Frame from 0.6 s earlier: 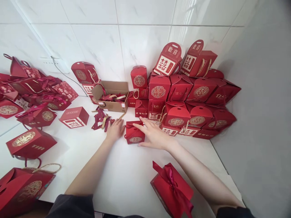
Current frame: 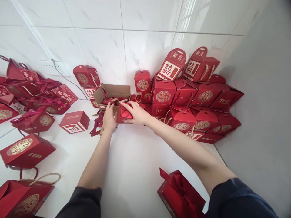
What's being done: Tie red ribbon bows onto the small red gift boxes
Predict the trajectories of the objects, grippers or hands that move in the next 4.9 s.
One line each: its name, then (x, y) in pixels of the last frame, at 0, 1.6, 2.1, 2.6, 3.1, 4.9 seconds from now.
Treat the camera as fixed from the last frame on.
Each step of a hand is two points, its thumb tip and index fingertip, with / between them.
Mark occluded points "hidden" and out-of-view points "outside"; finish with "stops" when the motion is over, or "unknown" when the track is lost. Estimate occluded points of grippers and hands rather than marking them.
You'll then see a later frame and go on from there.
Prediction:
pinkish red gift box with white label: (74, 122) (74, 122) (92, 114) (130, 109) (136, 111) (137, 91)
left hand: (118, 114)/(115, 104) (99, 110)/(88, 104) (97, 115)/(82, 103) (119, 104)/(124, 105) (131, 123)/(126, 104) (132, 88)/(130, 85)
right hand: (126, 123)/(122, 104) (149, 135)/(144, 123) (203, 139)/(197, 127) (209, 140)/(200, 130) (208, 135)/(201, 128) (208, 133)/(202, 127)

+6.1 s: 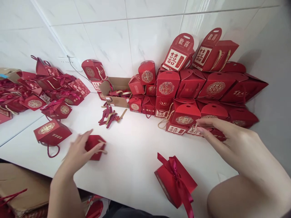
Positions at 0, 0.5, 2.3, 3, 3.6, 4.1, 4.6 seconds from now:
red gift box with tan rope handles: (95, 147) (145, 131) (144, 96) stops
red gift box with red cord handles: (52, 133) (52, 133) (91, 112) (147, 78) (146, 81) stops
red gift box with ribbon bow: (176, 181) (176, 181) (176, 181) (176, 181) (176, 181) (176, 181) (160, 154)
left hand: (100, 143)/(91, 132) (136, 140)/(132, 122) (104, 123)/(85, 107) (147, 90)/(152, 75) (153, 115)/(154, 105) (151, 140)/(154, 133) (149, 136)/(154, 136)
right hand: (202, 130)/(198, 124) (202, 129)/(198, 123) (196, 129)/(194, 124) (201, 129)/(195, 123) (203, 133)/(197, 126) (202, 167)/(195, 155) (184, 165)/(174, 146)

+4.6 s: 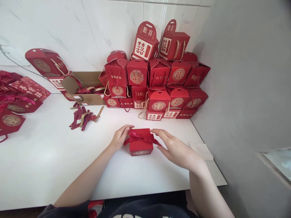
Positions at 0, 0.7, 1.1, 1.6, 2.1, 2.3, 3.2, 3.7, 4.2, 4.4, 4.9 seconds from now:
red gift box with ribbon bow: (141, 142) (140, 139) (134, 139) (135, 138) (131, 135) (133, 138) (132, 139) (133, 139) (133, 139) (131, 138) (129, 137)
left hand: (129, 129)/(134, 128) (131, 137)/(130, 136) (127, 130)/(119, 136) (133, 133)/(121, 136) (129, 134)/(121, 136) (133, 133)/(122, 136) (129, 131)/(118, 138) (130, 131)/(120, 137) (130, 134)/(120, 141) (126, 131)/(116, 138) (128, 133)/(113, 136)
right hand: (162, 144)/(151, 131) (150, 132)/(148, 125) (148, 135)/(145, 129) (152, 130)/(149, 127) (129, 151)/(127, 153) (135, 155)/(133, 156) (149, 128)/(148, 124) unknown

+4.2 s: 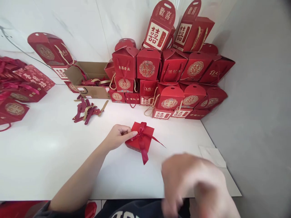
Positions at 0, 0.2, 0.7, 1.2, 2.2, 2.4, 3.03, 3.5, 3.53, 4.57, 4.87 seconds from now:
red gift box with ribbon bow: (140, 137) (138, 137) (135, 135) (134, 137) (140, 141) (142, 143) (146, 154) (147, 152) (147, 152) (34, 127) (7, 120)
left hand: (136, 132)/(125, 139) (133, 128)/(121, 135) (134, 131)/(118, 132) (133, 131)/(119, 137) (139, 143)/(128, 140) (143, 146)/(130, 141) (147, 159)/(133, 149) (145, 158)/(129, 148) (145, 157)/(129, 148) unknown
right hand: (174, 187)/(162, 182) (163, 122)/(163, 126) (160, 145)/(160, 132) (177, 176)/(168, 169) (159, 152)/(150, 133) (161, 146)/(152, 137) (156, 146)/(162, 151) (156, 146)/(163, 151) (156, 146)/(163, 151) (158, 132)/(154, 134) (156, 133)/(153, 134)

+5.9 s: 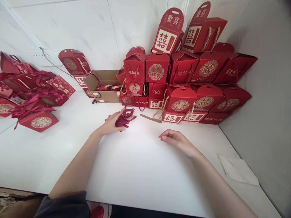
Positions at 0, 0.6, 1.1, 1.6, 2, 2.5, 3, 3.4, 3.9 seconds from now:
short gold ribbon strip: (151, 119) (151, 119) (151, 119) (152, 127) (118, 106) hidden hidden hidden hidden

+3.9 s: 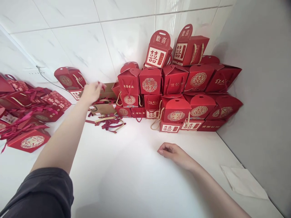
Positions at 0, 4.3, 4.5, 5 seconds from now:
long red satin ribbon: (103, 87) (120, 136) stops
long red satin ribbon: hidden hidden (89, 91) (98, 86)
right hand: (159, 151)/(161, 155) (137, 147)/(136, 150) (137, 144)/(137, 148) (137, 143)/(138, 146)

